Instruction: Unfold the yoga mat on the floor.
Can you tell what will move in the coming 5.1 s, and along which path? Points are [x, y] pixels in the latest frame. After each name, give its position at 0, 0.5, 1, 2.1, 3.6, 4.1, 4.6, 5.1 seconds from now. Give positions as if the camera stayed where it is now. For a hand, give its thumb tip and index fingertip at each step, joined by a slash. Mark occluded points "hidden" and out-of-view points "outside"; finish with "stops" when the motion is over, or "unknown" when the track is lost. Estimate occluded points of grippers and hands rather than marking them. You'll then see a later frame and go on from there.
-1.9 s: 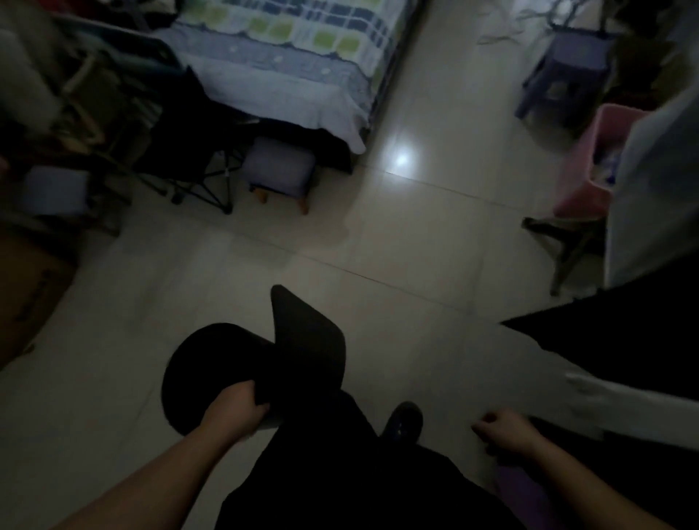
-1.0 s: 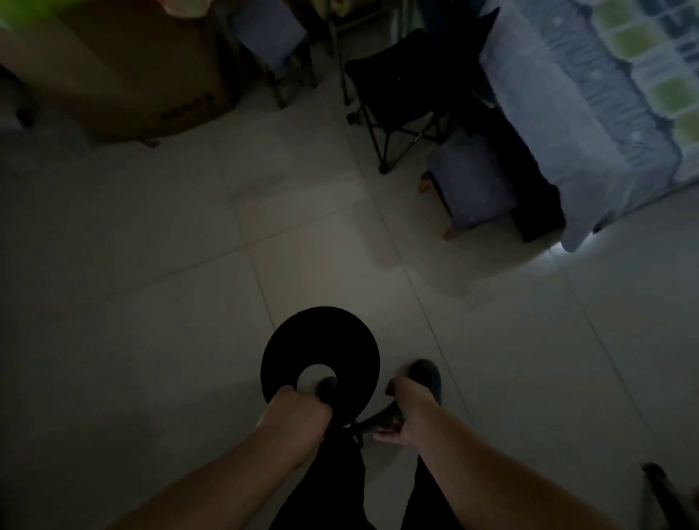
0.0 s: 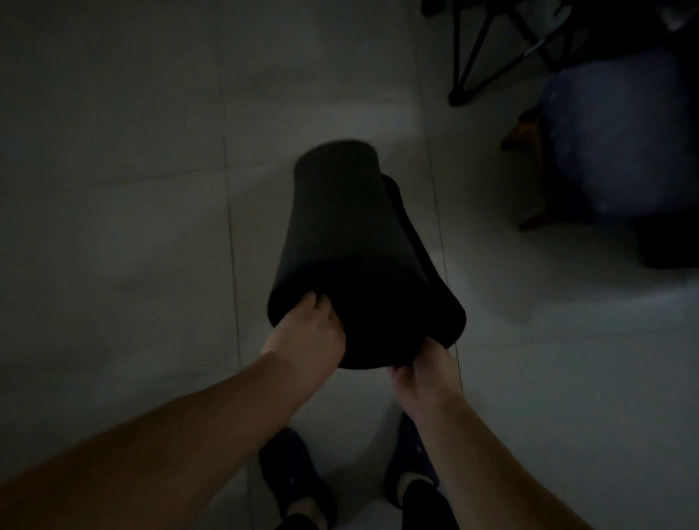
black yoga mat: [355, 262] [356, 285] [375, 294] [364, 297] [273, 301] [217, 310] [221, 306] [202, 301]
left hand: [323, 332]/[322, 323] [324, 296]/[290, 288] [383, 302]/[349, 295] [335, 340]/[320, 333] [182, 384]/[199, 348] [178, 380]/[175, 340] [171, 386]/[164, 349] [114, 376]/[72, 356]
right hand: [403, 336]/[402, 320] [390, 386]/[390, 371] [411, 393]/[408, 382] [421, 365]/[418, 328] [307, 367]/[312, 319] [230, 380]/[241, 336] [231, 393]/[238, 344] [220, 394]/[238, 343]

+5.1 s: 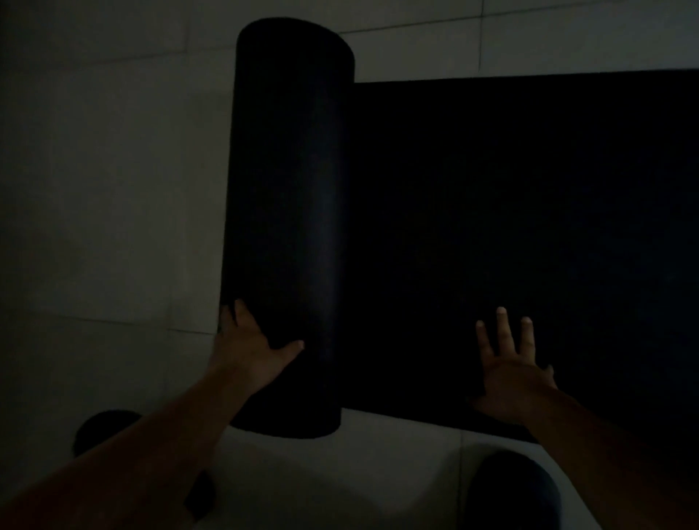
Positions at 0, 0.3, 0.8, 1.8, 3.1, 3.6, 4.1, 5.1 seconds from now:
black yoga mat: [448, 240] [416, 241] [306, 238] [194, 229] [80, 220] [108, 231] [80, 234] [383, 223]
left hand: [305, 341]/[239, 295] [342, 317]/[355, 269] [175, 298]/[178, 246] [104, 308]/[114, 271] outside [18, 286]/[8, 267] [10, 287]/outside outside
right hand: [456, 400]/[479, 321] [392, 328]/[415, 281] [329, 324]/[349, 274] [222, 333]/[216, 266] [150, 330]/[195, 269] [155, 320]/[171, 261] [103, 311]/[92, 246] [1, 451]/[58, 422]

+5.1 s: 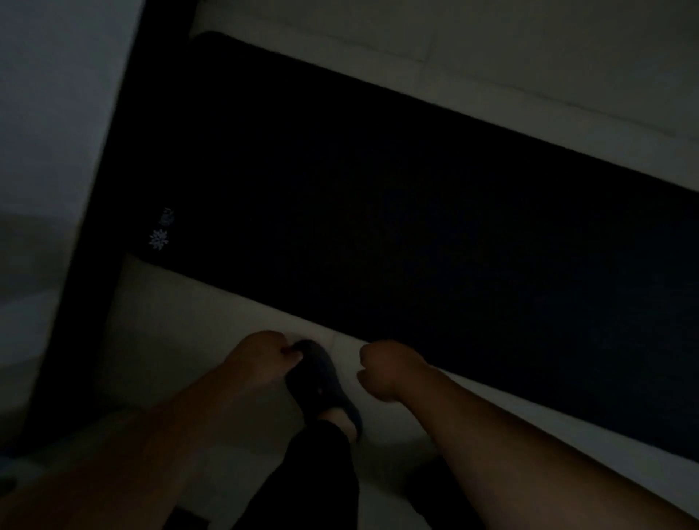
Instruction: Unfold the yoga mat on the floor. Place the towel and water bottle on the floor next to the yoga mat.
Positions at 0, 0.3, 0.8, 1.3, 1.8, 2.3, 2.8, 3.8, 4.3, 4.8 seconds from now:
left hand: [299, 351]/[283, 361] outside unknown
right hand: [361, 374]/[368, 360] outside/[562, 520] unknown

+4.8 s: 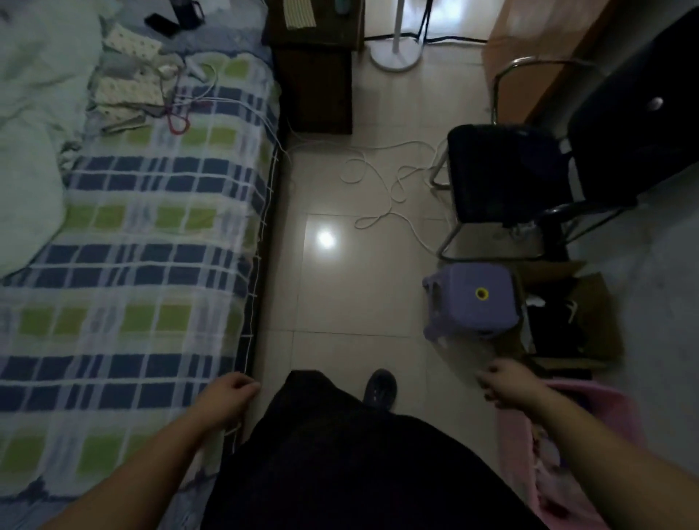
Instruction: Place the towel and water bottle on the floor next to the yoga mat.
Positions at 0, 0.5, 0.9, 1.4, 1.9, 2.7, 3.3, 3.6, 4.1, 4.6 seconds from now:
yellow checkered towel: [298, 13] [298, 13] [298, 13] [298, 13] [298, 13] [300, 13] [297, 2] [290, 5] [291, 5] [339, 61]
teal water bottle with pink strap: [342, 7] [342, 7] [342, 7] [342, 7] [342, 7] [342, 7] outside outside outside outside
left hand: [259, 386]/[260, 392] [249, 278]/[244, 285] [254, 112]/[251, 120] [300, 59]/[298, 69] [292, 31]/[291, 39] [293, 1]/[286, 15] outside outside/[286, 1] outside/[287, 0] [329, 45]/[334, 58]
right hand: [478, 380]/[487, 387] [408, 233]/[415, 236] [425, 180]/[425, 180] [427, 87]/[431, 82] outside outside outside outside outside outside

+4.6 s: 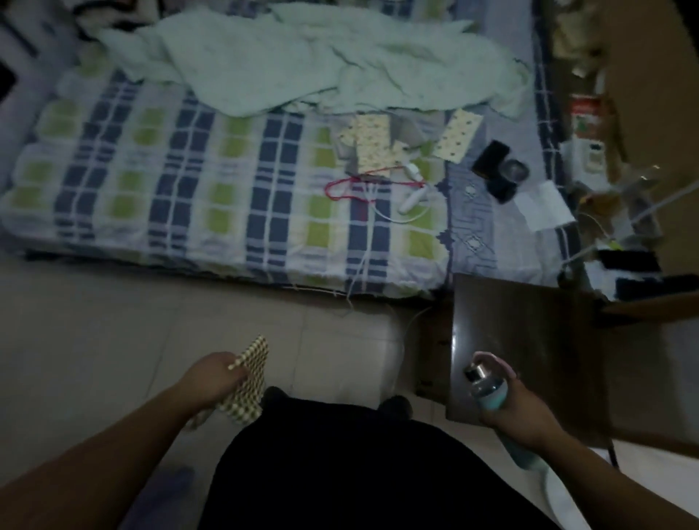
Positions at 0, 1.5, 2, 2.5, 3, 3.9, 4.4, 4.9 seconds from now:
yellow checkered towel: [245, 382] outside outside outside outside outside outside outside
teal water bottle with pink strap: [500, 407] [68, 213] outside outside outside outside outside outside
left hand: [246, 369]/[240, 375] outside outside outside outside outside outside outside
right hand: [475, 418]/[482, 363] [73, 230]/[78, 228] outside outside outside outside outside outside

